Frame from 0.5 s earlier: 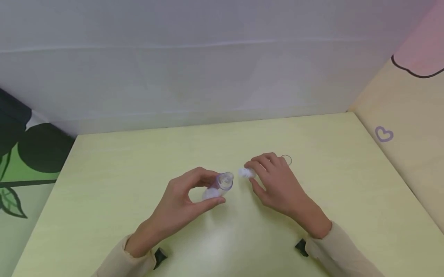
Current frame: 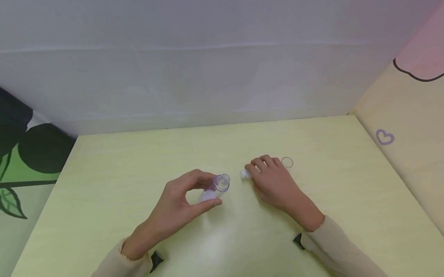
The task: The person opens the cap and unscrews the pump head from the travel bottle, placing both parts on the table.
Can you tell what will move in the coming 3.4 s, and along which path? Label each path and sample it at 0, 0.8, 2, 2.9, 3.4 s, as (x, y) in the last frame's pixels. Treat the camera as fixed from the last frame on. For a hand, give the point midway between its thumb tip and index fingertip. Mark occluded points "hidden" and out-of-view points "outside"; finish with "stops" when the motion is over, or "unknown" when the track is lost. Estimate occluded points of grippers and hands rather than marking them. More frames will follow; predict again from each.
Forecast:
clear plastic travel bottle: (215, 189) (215, 189) (218, 179) (215, 177) (215, 176)
left hand: (213, 193) (213, 193) (215, 183) (213, 178) (211, 177)
right hand: (246, 173) (247, 172) (252, 202) (253, 220) (257, 222)

